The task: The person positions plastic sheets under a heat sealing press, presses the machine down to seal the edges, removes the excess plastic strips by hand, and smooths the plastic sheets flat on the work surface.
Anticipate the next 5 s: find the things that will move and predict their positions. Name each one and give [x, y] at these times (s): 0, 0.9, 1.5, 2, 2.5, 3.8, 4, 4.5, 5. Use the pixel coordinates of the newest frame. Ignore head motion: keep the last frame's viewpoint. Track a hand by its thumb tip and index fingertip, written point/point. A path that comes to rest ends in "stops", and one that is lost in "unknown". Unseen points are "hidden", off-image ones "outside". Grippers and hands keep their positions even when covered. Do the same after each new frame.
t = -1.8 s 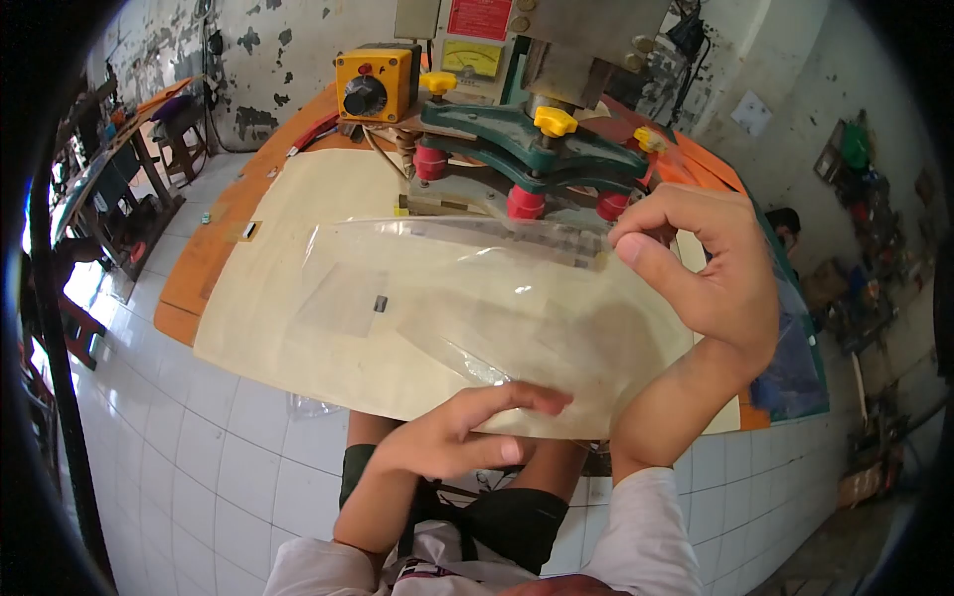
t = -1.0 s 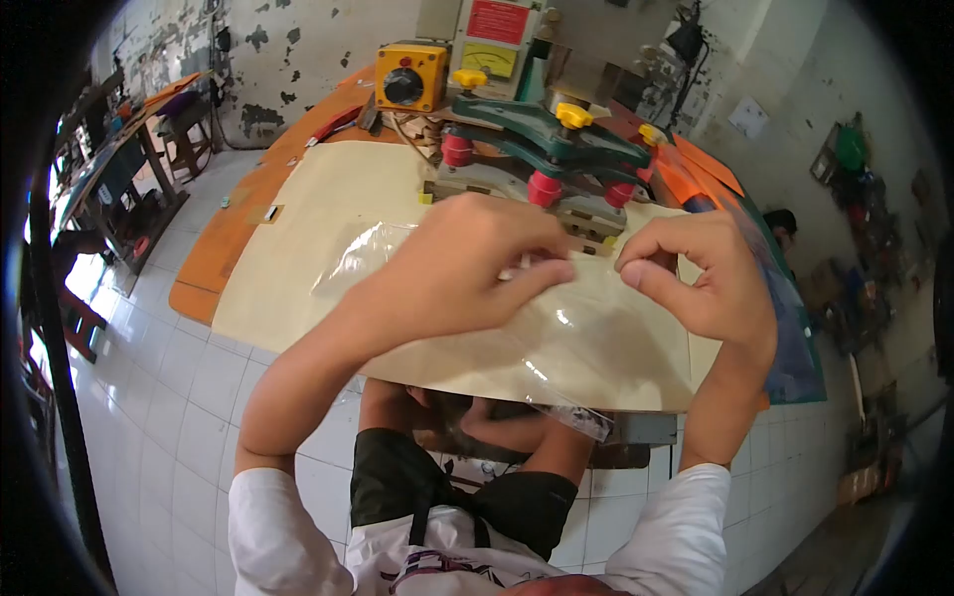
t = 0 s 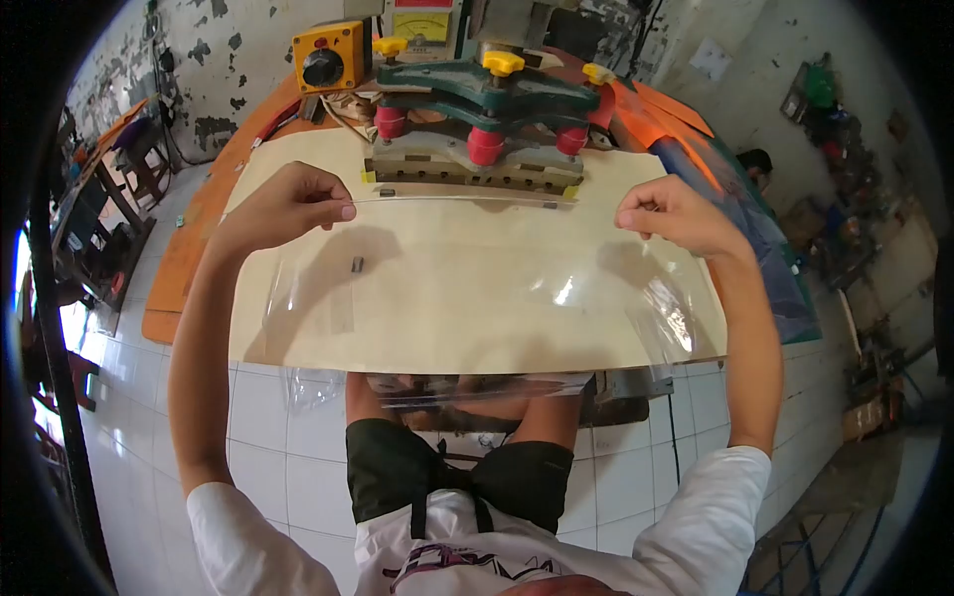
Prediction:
clear plastic sheet: [480, 295] [460, 288] [461, 276] [464, 276] [432, 274] [427, 287] [428, 286] [442, 314] [424, 287]
left hand: [351, 210]/[339, 220] [366, 203]/[349, 209] [368, 196]/[352, 202] [360, 194]/[344, 198] [363, 194]/[341, 200] [357, 196]/[337, 201] [358, 194]/[339, 201] [345, 176]/[325, 176] [402, 244]/[396, 212]
right hand: [622, 221]/[625, 229] [568, 220]/[577, 222] [567, 212]/[579, 214] [568, 208]/[579, 209] [564, 207]/[568, 195] [572, 214]/[575, 207] stops

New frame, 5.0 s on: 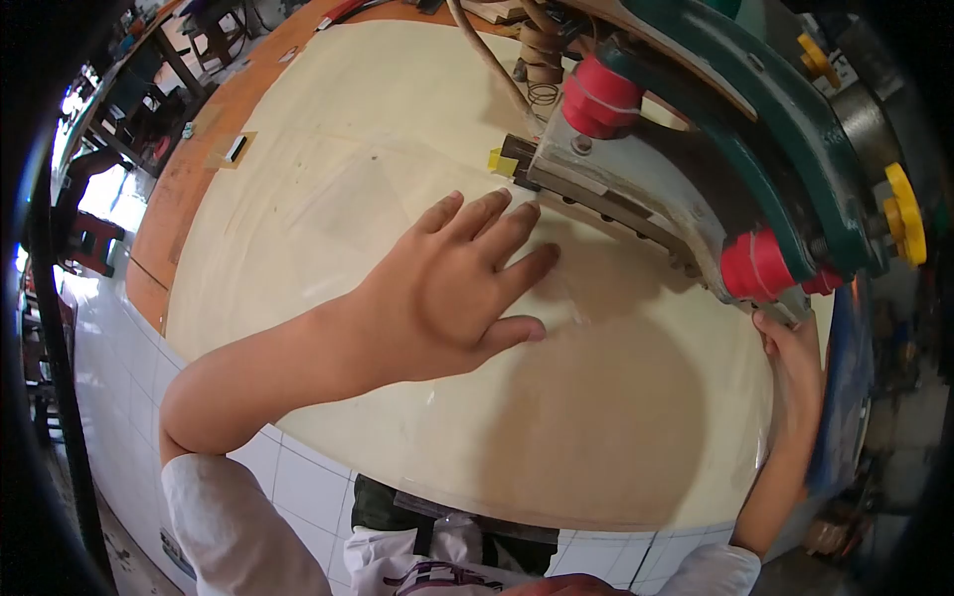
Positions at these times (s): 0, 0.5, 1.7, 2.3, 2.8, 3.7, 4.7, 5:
clear plastic sheet: [537, 365] [538, 370] [579, 377] [584, 373] [585, 373] [580, 373] stops
left hand: [538, 328]/[542, 251] [530, 327]/[543, 250] [548, 326]/[558, 252] [555, 324]/[559, 251] [561, 324]/[561, 252] [548, 323]/[562, 249] stops
right hand: [757, 315]/[765, 306] [757, 321]/[771, 302] [756, 318]/[762, 324] [759, 315]/[764, 325] [760, 312]/[762, 319] [678, 412]/[706, 349] [657, 375]/[701, 310] [658, 375]/[702, 307]

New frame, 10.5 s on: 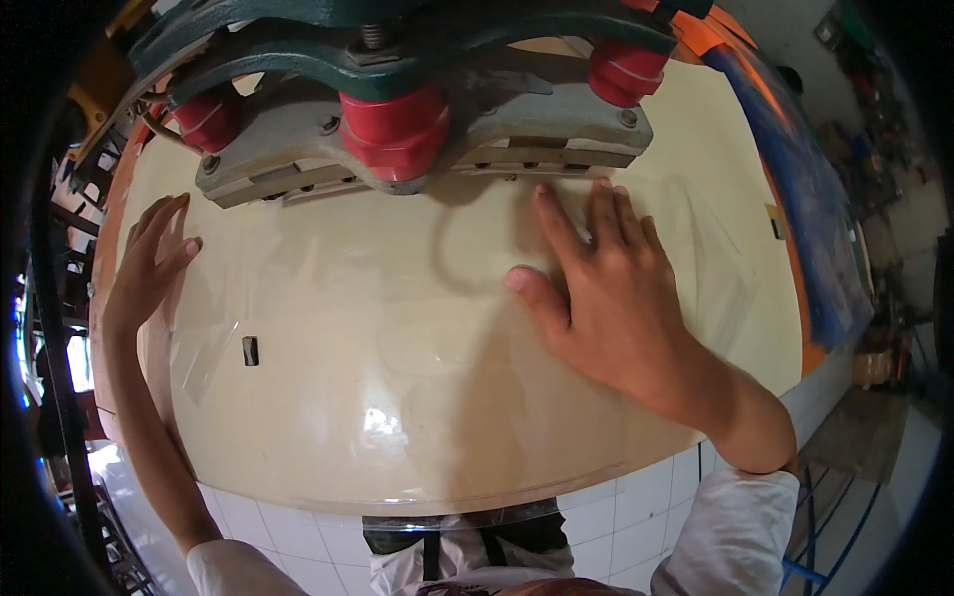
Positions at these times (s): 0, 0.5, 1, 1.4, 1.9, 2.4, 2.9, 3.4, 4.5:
clear plastic sheet: [450, 334] [444, 338] [397, 342] [393, 342] [407, 340] [384, 348] [409, 346] [427, 358] [427, 358]
left hand: [189, 245]/[178, 199] [195, 243]/[181, 199] [260, 255]/[226, 191] [263, 255]/[219, 187] unknown
right hand: [528, 272]/[555, 188] [529, 272]/[556, 189] [518, 274]/[542, 187] [520, 276]/[539, 187] [518, 275]/[541, 187] [526, 269]/[540, 186] [525, 275]/[552, 204] [882, 152]/[862, 201] [843, 209]/[838, 225]

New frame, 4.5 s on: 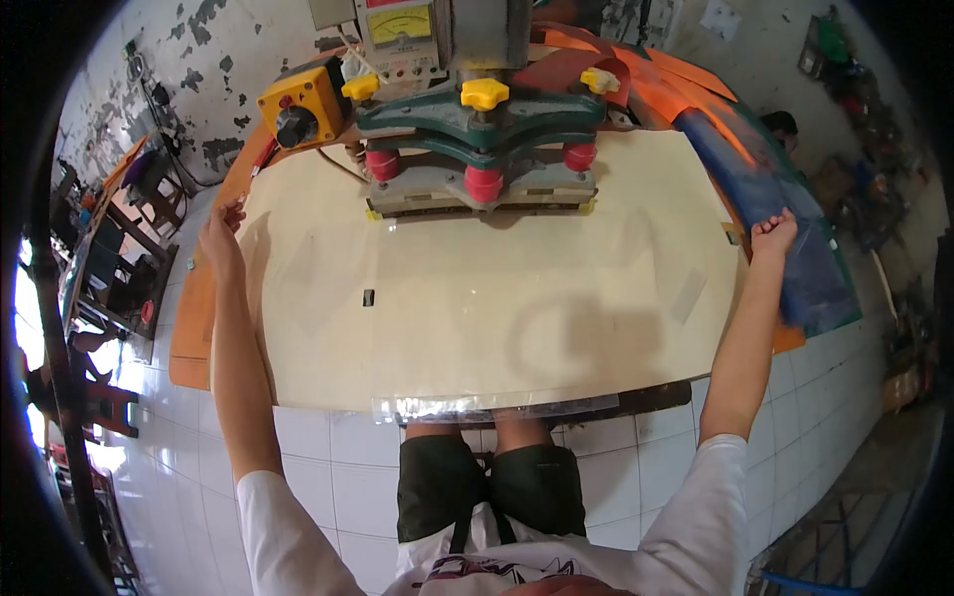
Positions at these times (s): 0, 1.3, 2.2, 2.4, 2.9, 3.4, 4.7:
clear plastic sheet: [484, 310] [484, 310] [484, 310] [484, 310] [479, 314] [451, 327] [408, 359]
left hand: [219, 207]/[234, 201] [202, 216]/[214, 205] [258, 201]/[272, 202] [295, 207]/[301, 215] [330, 242]/[321, 240] [330, 245]/[317, 246] [282, 227]/[271, 236]
right hand: [785, 209]/[781, 222] [789, 211]/[784, 222] [653, 175]/[642, 196] [633, 191]/[630, 206] [618, 213]/[622, 228] [596, 262]/[594, 256] [721, 274]/[726, 272]

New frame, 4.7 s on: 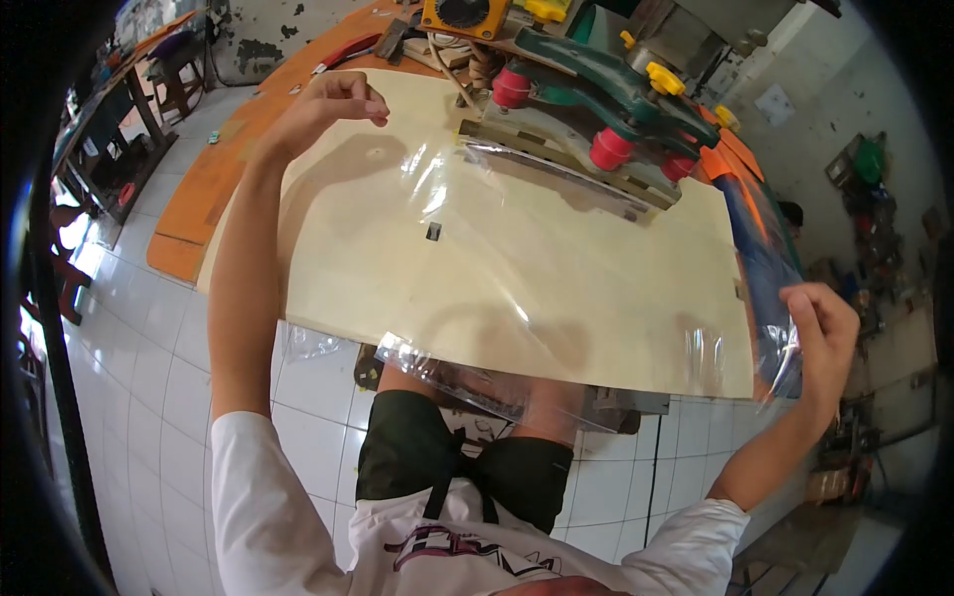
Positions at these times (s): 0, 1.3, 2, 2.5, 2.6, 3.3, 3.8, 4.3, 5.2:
clear plastic sheet: [544, 283] [505, 223] [597, 245] [601, 251] [601, 249] [595, 243] [594, 233] [593, 209] [625, 193]
left hand: [372, 108]/[353, 112] [452, 109]/[462, 76] [650, 138]/[639, 123] [654, 130]/[636, 107] [658, 126]/[639, 103] [652, 126]/[632, 105] [652, 105]/[630, 89] [629, 53]/[599, 38] outside
right hand: [798, 294]/[794, 296] [601, 115]/[597, 120] [714, 138]/[704, 163] [725, 134]/[713, 146] [728, 136]/[711, 153] [718, 143]/[704, 150] [707, 163]/[702, 164] [717, 172]/[709, 179] [775, 202]/[775, 213]

